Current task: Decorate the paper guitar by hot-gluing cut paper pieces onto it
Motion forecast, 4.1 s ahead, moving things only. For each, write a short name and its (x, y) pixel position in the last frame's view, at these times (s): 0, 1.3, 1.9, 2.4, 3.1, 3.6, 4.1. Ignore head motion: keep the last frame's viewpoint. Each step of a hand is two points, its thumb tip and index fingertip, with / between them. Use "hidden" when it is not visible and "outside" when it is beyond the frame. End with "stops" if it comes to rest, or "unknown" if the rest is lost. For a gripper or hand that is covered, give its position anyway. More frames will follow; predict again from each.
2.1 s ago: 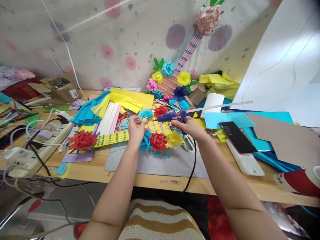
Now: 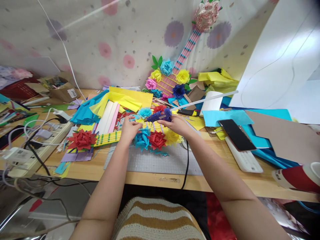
blue hot glue gun: (161, 117) (197, 121) stops
small yellow paper cutout: (142, 123) (126, 120) (133, 124) (137, 126) (139, 122) stops
left hand: (143, 124)/(135, 118) (127, 122)/(119, 118) (131, 125)/(125, 121) (135, 125)/(129, 121) (136, 126)/(132, 124) stops
right hand: (157, 121)/(163, 124) (191, 124)/(196, 126) (190, 136)/(195, 137) (147, 124)/(148, 123) (150, 120)/(149, 120) (152, 123)/(150, 121) (153, 124)/(150, 126)

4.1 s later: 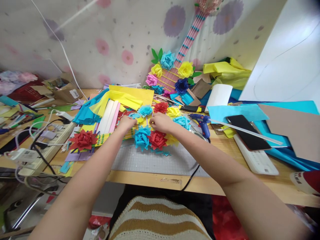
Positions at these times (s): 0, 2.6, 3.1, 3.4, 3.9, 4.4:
right hand: (153, 123)/(150, 124) (149, 123)/(146, 123) (150, 123)/(146, 122) (147, 124)/(142, 123) (147, 123)/(143, 122) (159, 117)/(153, 116)

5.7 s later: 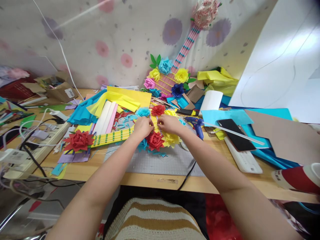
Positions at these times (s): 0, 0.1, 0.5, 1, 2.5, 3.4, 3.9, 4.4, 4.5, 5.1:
blue hot glue gun: (195, 122) (195, 122) (195, 122) (195, 122) (196, 122) (161, 117) (159, 118) (159, 117) (159, 117) (186, 108)
small yellow paper cutout: (154, 122) (154, 122) (153, 123) (152, 123) (141, 121) (141, 123) (141, 122) (142, 122) (142, 122) (140, 120)
left hand: (153, 127)/(152, 126) (153, 127)/(152, 127) (153, 127)/(153, 127) (149, 126)/(151, 126) (140, 121)/(140, 121) (140, 123)/(140, 124) (140, 123)/(140, 124) (141, 123)/(140, 124) (141, 123)/(140, 124) (141, 121)/(138, 121)
right hand: (159, 124)/(158, 125) (159, 124)/(158, 126) (159, 126)/(157, 125) (159, 124)/(157, 125) (193, 128)/(199, 129) (159, 123)/(163, 125) (157, 124)/(163, 126) (157, 123)/(163, 125) (157, 122)/(162, 124) (180, 113)/(182, 114)

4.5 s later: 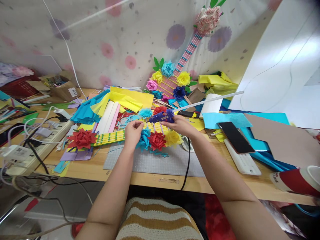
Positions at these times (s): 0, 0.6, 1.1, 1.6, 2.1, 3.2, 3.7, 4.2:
blue hot glue gun: (162, 117) (189, 109) (194, 122) stops
small yellow paper cutout: (145, 122) (143, 120) (139, 121) (137, 120) (141, 121) hidden hidden (139, 122)
left hand: (144, 123)/(143, 124) (144, 121)/(141, 121) (139, 120)/(136, 121) (136, 119)/(130, 115) (137, 121)/(137, 113) unknown
right hand: (160, 123)/(165, 125) (182, 114)/(184, 116) (190, 126)/(194, 126) (195, 133)/(200, 134) (148, 119)/(151, 114) (163, 114)/(162, 112) (166, 115)/(167, 114) (165, 116)/(165, 115)

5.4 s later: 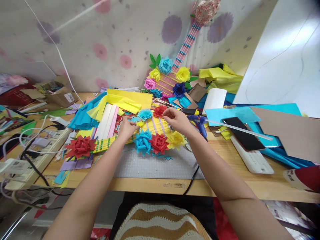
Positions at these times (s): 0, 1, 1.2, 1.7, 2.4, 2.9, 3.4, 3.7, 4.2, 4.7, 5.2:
yellow paper guitar with flowers: (153, 129) (153, 129) (153, 129) (153, 129) (154, 129) (150, 137) stops
folded yellow paper piece: hidden hidden hidden hidden hidden (171, 116) (171, 116) (170, 114) (169, 112) (168, 110) (164, 113)
left hand: (138, 127)/(131, 119) (138, 122)/(132, 119) (139, 117)/(135, 120) (135, 120)/(133, 119) (132, 142)/(134, 128) (121, 142)/(130, 128) (123, 133)/(128, 123) (131, 115)/(128, 112) (140, 117)/(138, 116) (146, 114)/(144, 109) (166, 117)/(162, 112)
right hand: (164, 118)/(163, 118) (170, 118)/(169, 117) (173, 119)/(173, 118) (180, 118)/(180, 117) (187, 116)/(186, 114) (183, 121)/(181, 119) (171, 112)/(168, 110) (169, 114)/(165, 110) (172, 116)/(165, 110) (172, 112)/(167, 107) (165, 118)/(162, 109)

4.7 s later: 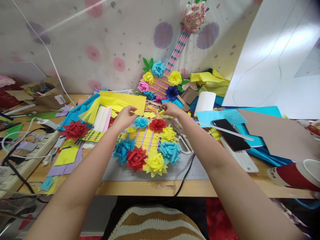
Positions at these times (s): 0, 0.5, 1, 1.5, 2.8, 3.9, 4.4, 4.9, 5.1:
white-handled scissors: (183, 142) (183, 142) (183, 142) (183, 142) (183, 142) (184, 133) (179, 121) (184, 134) (191, 140)
folded yellow paper piece: (161, 113) (156, 116) (142, 130) (139, 136) (139, 131) (137, 129) (133, 122) (164, 121) (173, 120)
left hand: (138, 117)/(137, 112) (158, 120)/(154, 114) (149, 132)/(141, 129) (141, 132)/(135, 133) (144, 130)/(138, 131) (141, 129)/(134, 129) (138, 120)/(131, 123) (167, 120)/(163, 122) (174, 121)/(171, 123)
right hand: (165, 114)/(160, 109) (157, 121)/(154, 112) (146, 134)/(146, 127) (142, 134)/(143, 132) (144, 130)/(144, 128) (184, 134)/(188, 134) (170, 118)/(175, 123) (178, 135)/(182, 137) (187, 140)/(185, 144)

